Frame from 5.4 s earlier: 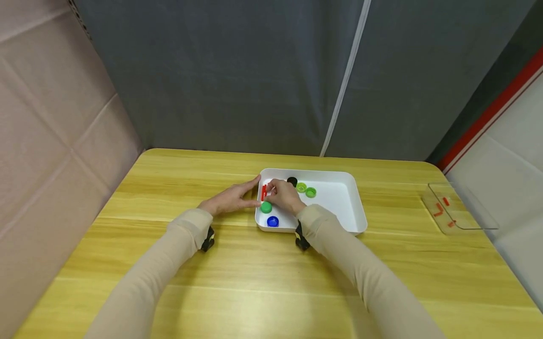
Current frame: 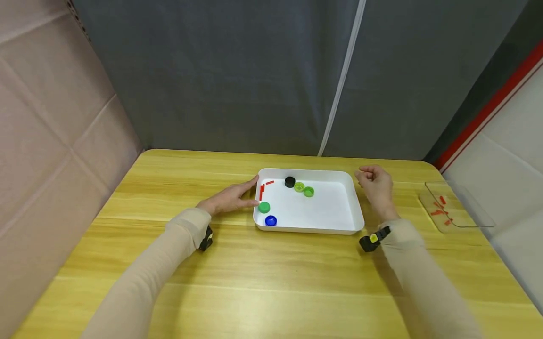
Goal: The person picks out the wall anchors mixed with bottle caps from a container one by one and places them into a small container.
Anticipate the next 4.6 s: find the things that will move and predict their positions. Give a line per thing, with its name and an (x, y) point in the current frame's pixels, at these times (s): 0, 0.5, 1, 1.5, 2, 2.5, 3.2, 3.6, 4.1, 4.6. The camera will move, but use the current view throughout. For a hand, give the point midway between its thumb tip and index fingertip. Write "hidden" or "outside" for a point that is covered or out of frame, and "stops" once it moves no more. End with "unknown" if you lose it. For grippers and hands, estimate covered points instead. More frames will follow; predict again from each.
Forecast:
right hand: (360, 171) (317, 174) (298, 180) (286, 184) (272, 189) (266, 194) (261, 198) stops

